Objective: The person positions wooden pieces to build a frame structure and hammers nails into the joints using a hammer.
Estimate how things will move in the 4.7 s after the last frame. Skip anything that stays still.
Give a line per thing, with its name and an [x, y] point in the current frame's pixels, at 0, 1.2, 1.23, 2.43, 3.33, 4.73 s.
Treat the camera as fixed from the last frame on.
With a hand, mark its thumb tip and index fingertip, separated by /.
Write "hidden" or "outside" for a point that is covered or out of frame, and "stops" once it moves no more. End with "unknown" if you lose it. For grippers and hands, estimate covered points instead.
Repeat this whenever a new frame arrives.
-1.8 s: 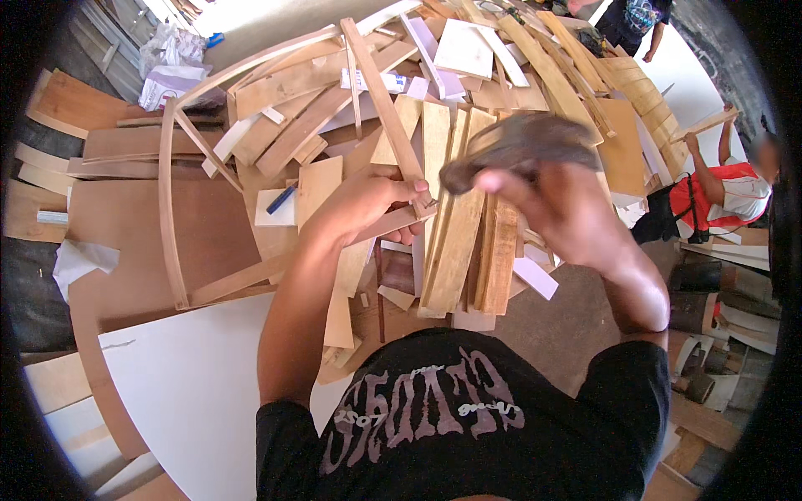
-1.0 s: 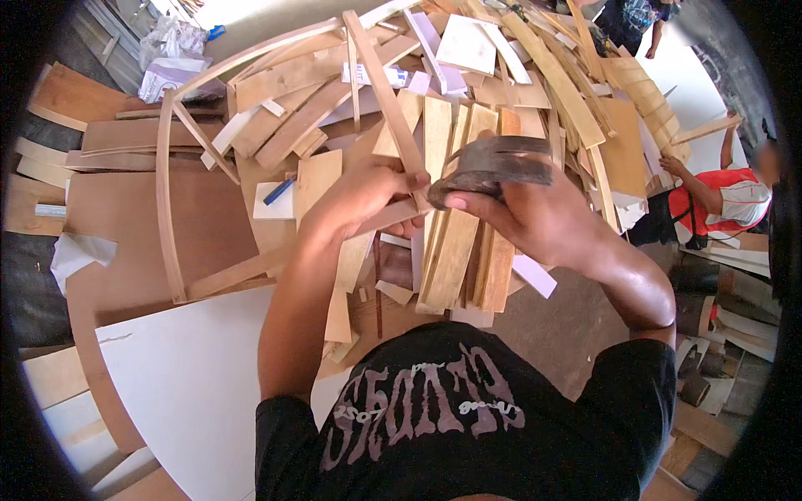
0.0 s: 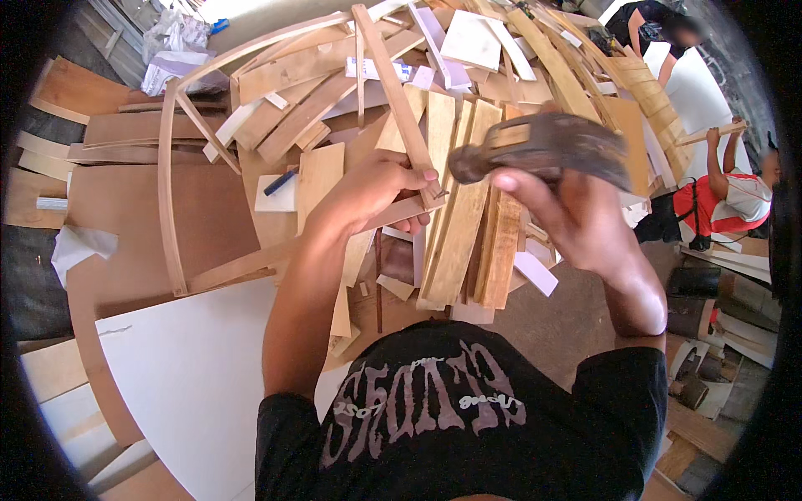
claw hammer: [539, 150] [498, 181] [498, 182] [525, 208] [502, 156] [489, 162]
wooden frame structure: [292, 144] [298, 139] [298, 142] [291, 143] [272, 149] [280, 158]
left hand: [432, 175]/[435, 187] [432, 177]/[435, 191] [432, 178]/[435, 192] [383, 229]/[358, 211] [397, 217]/[386, 183] [430, 202]/[414, 185]
right hand: [481, 196]/[491, 177] [473, 214]/[478, 186] [468, 219]/[474, 188] [523, 220]/[513, 206] [496, 187]/[493, 172] [485, 192]/[477, 168]

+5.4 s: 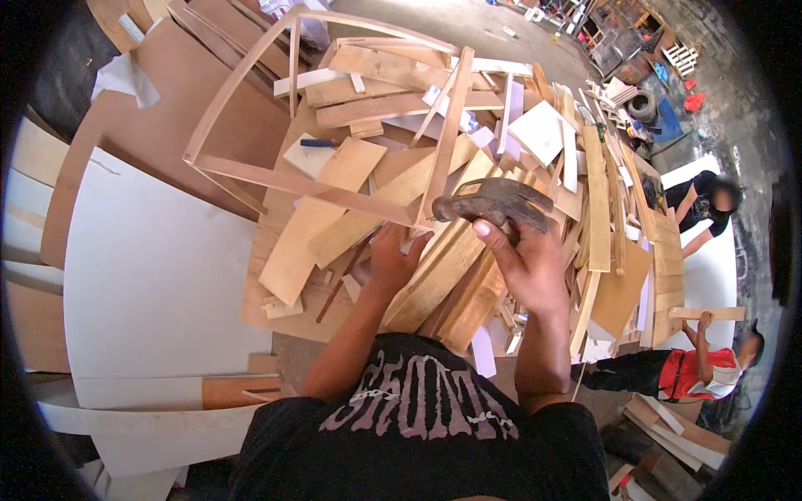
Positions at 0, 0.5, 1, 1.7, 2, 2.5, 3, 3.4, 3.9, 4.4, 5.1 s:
claw hammer: [495, 204] [499, 202] [489, 200] [526, 192] [530, 198] [494, 205] [488, 218] [549, 214] [522, 213] [496, 219] [518, 243]
left hand: [429, 232]/[414, 219] [403, 194]/[403, 183] [415, 175]/[383, 201] [410, 181]/[383, 204] [412, 178]/[383, 202] [405, 181]/[379, 200] [417, 184]/[390, 201] [409, 186]/[383, 208] [410, 182]/[382, 206] [413, 176]/[385, 198] [432, 191]/[402, 204]
right hand: [484, 222]/[489, 202] [483, 221]/[487, 204] [478, 228]/[493, 217] [501, 224]/[507, 223] [484, 236]/[490, 225] [473, 234]/[480, 218] [467, 244]/[470, 226] [504, 240]/[510, 210] [490, 241]/[490, 211] [473, 252]/[483, 233] [498, 252]/[497, 249]

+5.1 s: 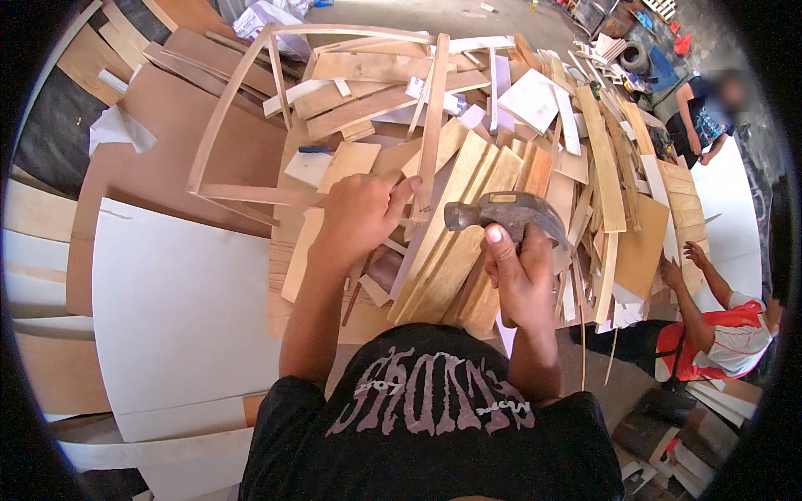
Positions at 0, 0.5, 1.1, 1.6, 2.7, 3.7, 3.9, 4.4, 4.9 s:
claw hammer: [509, 217] [509, 240] [494, 230] [497, 204] [480, 216] [522, 203] [502, 208] [482, 213] [504, 213]
wooden frame structure: [321, 125] [321, 119] [316, 119] [327, 118] [328, 120] [324, 124] [325, 124] [332, 120] [338, 113]
left hand: [416, 181]/[392, 199] [437, 134]/[400, 108] [481, 157]/[454, 143] [475, 165]/[437, 160] [473, 165]/[433, 168] [466, 167]/[430, 163] [465, 167]/[428, 163] [466, 167]/[428, 163] [463, 168]/[441, 160]
right hand: [488, 229]/[490, 227] [497, 254]/[495, 240] [475, 245]/[478, 237] [473, 234]/[497, 225] [452, 243]/[469, 222] [475, 224]/[493, 209] [463, 239]/[477, 213] [456, 236]/[461, 213] [474, 232]/[478, 221]

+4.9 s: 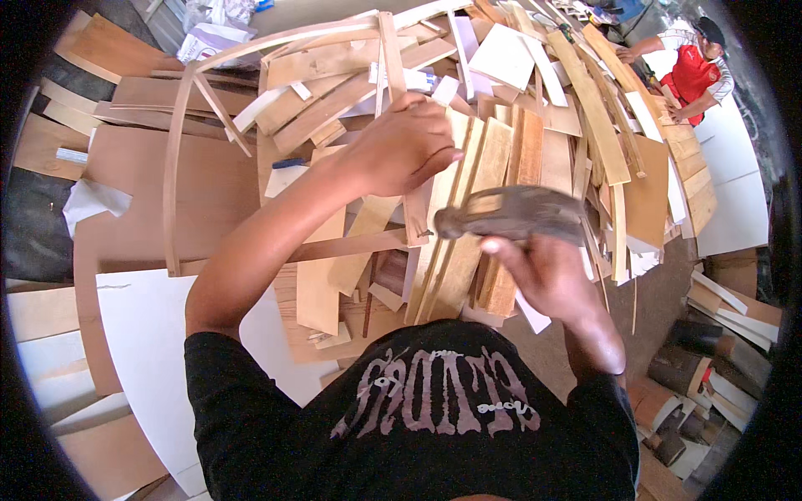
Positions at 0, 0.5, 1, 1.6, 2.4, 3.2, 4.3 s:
claw hammer: [511, 215] [478, 211] [474, 200] [474, 195] [556, 182] [523, 198] [502, 280]
wooden frame structure: [294, 140] [280, 146] [286, 159] [283, 168] [284, 168] [287, 158] [272, 172]
left hand: [452, 163]/[426, 157] [398, 242]/[366, 223] [394, 234]/[383, 227] [386, 225]/[394, 202] [365, 244]/[401, 199] [363, 244]/[407, 196] [435, 275]/[434, 239]
right hand: [482, 247]/[483, 228] [461, 242]/[456, 218] [461, 236]/[454, 208] [460, 231]/[455, 213] [539, 212]/[522, 188] [510, 230]/[499, 205] [497, 296]/[496, 266]

